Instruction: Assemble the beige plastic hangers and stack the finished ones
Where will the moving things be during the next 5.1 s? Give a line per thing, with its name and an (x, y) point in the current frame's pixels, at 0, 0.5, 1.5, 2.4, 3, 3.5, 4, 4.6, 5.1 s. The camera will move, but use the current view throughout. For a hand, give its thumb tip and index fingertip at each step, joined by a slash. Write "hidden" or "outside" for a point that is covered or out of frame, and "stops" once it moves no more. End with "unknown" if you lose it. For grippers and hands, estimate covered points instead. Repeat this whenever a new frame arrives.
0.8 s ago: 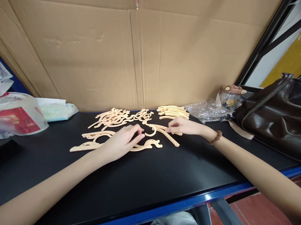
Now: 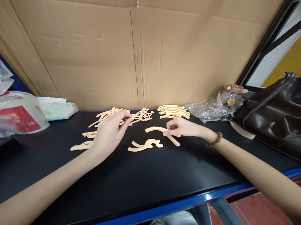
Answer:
beige plastic hanger hook: (135, 117) (142, 127) (164, 118) (167, 114) (165, 118) (160, 123) (157, 130) (155, 133) (154, 134)
beige curved hanger arm: (161, 129) (159, 138) (160, 142) (146, 121) (109, 123) (140, 138) (143, 142) (141, 146) (141, 147)
left hand: (131, 119)/(132, 121) (132, 118)/(130, 129) (146, 137)/(149, 134) (131, 111)/(132, 121) (105, 104)/(114, 110) (146, 140)/(143, 139) (150, 146)/(138, 148) (152, 151)/(139, 151) (152, 151)/(140, 150)
right hand: (163, 134)/(175, 136) (161, 143)/(175, 142) (160, 122)/(165, 127) (165, 113)/(168, 121) (163, 116)/(167, 124) (159, 125)/(163, 131) (156, 132)/(159, 138) (154, 135)/(159, 142) (152, 135)/(157, 143)

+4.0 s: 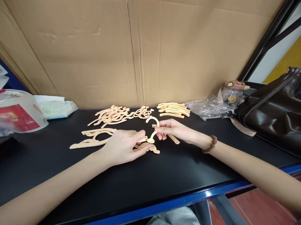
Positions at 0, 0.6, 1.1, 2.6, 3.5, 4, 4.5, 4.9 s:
beige plastic hanger hook: (156, 128) (154, 131) (153, 131) (150, 136) (151, 133) (152, 132) (153, 132) (155, 134)
beige curved hanger arm: (142, 140) (140, 143) (140, 144) (121, 132) (119, 131) stops
left hand: (149, 144)/(137, 146) (151, 149)/(138, 148) (152, 148)/(139, 148) (156, 154)/(140, 151) (155, 150)/(136, 150) (157, 152)/(136, 150) (156, 149)/(139, 149) (153, 146)/(136, 149)
right hand: (155, 130)/(158, 136) (153, 133)/(158, 140) (151, 133)/(157, 141) (149, 138)/(154, 144) (150, 135)/(156, 141) (150, 135)/(152, 141) (148, 135)/(151, 136) (148, 139)/(155, 141)

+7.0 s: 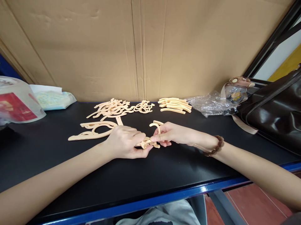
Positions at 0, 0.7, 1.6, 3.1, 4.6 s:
beige plastic hanger hook: (158, 131) (154, 130) (145, 109) (146, 116) (150, 120)
beige curved hanger arm: (120, 122) (121, 120) (132, 119) (121, 140) (126, 142)
beige curved hanger arm: (160, 123) (160, 123) (168, 128) (153, 128) (157, 132)
left hand: (150, 142)/(137, 145) (153, 140)/(138, 142) (139, 122)/(135, 119) (144, 127)/(149, 128) (145, 133)/(154, 130)
right hand: (150, 143)/(158, 146) (147, 133)/(158, 140) (161, 127)/(167, 126) (155, 131)/(154, 131) (156, 137)/(154, 134)

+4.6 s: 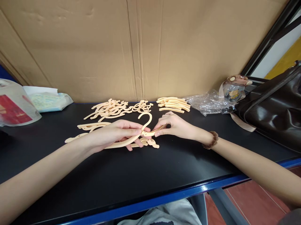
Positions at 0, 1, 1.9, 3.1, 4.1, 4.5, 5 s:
beige plastic hanger hook: (149, 120) (146, 119) (145, 116) (150, 101) (162, 102) (157, 99) (158, 102)
beige curved hanger arm: (124, 143) (125, 143) (126, 139) (141, 120) (141, 114) (144, 115) (145, 116)
beige curved hanger arm: (155, 132) (152, 134) (151, 131) (156, 118) (164, 116) (167, 113) (165, 112)
left hand: (144, 134)/(152, 130) (145, 133)/(150, 130) (145, 130)/(148, 130) (140, 122)/(144, 119) (122, 111)/(129, 110) (121, 117)/(135, 114) (132, 119)/(135, 119)
right hand: (154, 137)/(153, 134) (152, 135)/(154, 137) (150, 132)/(155, 135) (156, 118)/(163, 125) (160, 119)/(174, 120) (161, 117)/(175, 119) (162, 113)/(166, 115)

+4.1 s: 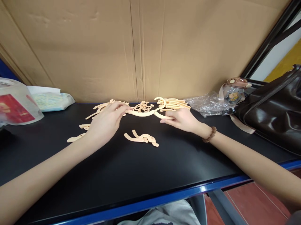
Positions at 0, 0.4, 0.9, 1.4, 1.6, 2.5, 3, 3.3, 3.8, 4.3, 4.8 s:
beige plastic hanger hook: (163, 103) (158, 100) (159, 103) (176, 106) (187, 107) (184, 107) (181, 106) (181, 107) (178, 109) (178, 108) (177, 110)
beige curved hanger arm: (142, 114) (145, 116) (146, 117) (154, 125) (154, 119) (158, 122) (156, 125) (156, 125) (153, 129) (152, 131) (151, 133)
beige curved hanger arm: (165, 117) (167, 114) (166, 113) (194, 127) hidden hidden hidden hidden (198, 132) (196, 130) (195, 130)
beige notched hanger end piece: (140, 139) (140, 139) (140, 139) (140, 139) (140, 139) (138, 122) (138, 126) (139, 125) (138, 130) (138, 132) (141, 133)
left hand: (123, 112)/(131, 111) (123, 118)/(136, 115) (134, 120)/(137, 119) (146, 127)/(146, 127) (148, 134)/(146, 117) (139, 120)/(137, 128) (144, 126)/(133, 133) (141, 126)/(132, 134) (149, 137)/(132, 137) (148, 135)/(133, 139) (147, 135)/(135, 142)
right hand: (161, 120)/(174, 121) (162, 118)/(175, 120) (163, 113)/(166, 116) (152, 132)/(149, 122) (157, 123)/(153, 120) (155, 127)/(157, 124) (154, 130)/(156, 128) (154, 129)/(156, 128) (153, 132)/(155, 133) (153, 134)/(158, 135) (152, 136)/(159, 137)

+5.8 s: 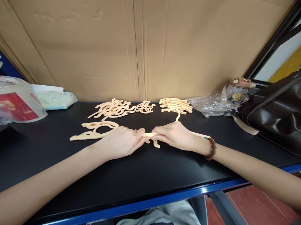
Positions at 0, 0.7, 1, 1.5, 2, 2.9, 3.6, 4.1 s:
beige plastic hanger hook: (178, 113) (178, 114) (178, 112) hidden hidden (147, 122) (147, 125) (144, 126)
beige curved hanger arm: (151, 134) (152, 131) (154, 124) (154, 128) (152, 130) (144, 128) (138, 129) (136, 133)
beige curved hanger arm: (198, 134) (197, 130) (196, 128) (195, 125) (182, 120) (161, 129) (157, 131) (154, 126)
beige notched hanger end piece: hidden (141, 131) (142, 124) (144, 114) (141, 126) hidden hidden hidden
beige notched hanger end piece: (151, 141) (151, 141) (151, 141) (151, 141) (151, 141) (151, 141) (151, 141) (168, 127)
left hand: (145, 138)/(137, 142) (146, 133)/(137, 135) (138, 123)/(135, 124) (131, 124)/(141, 129) (143, 132)/(147, 126) (134, 121)/(140, 122) (134, 125)/(144, 123) (126, 129)/(145, 124)
right hand: (153, 138)/(158, 141) (153, 135)/(160, 137) (156, 129)/(163, 129) (163, 123)/(164, 122) (165, 123)/(159, 118) (158, 130)/(150, 127) (154, 134)/(144, 121) (172, 129)/(169, 117)

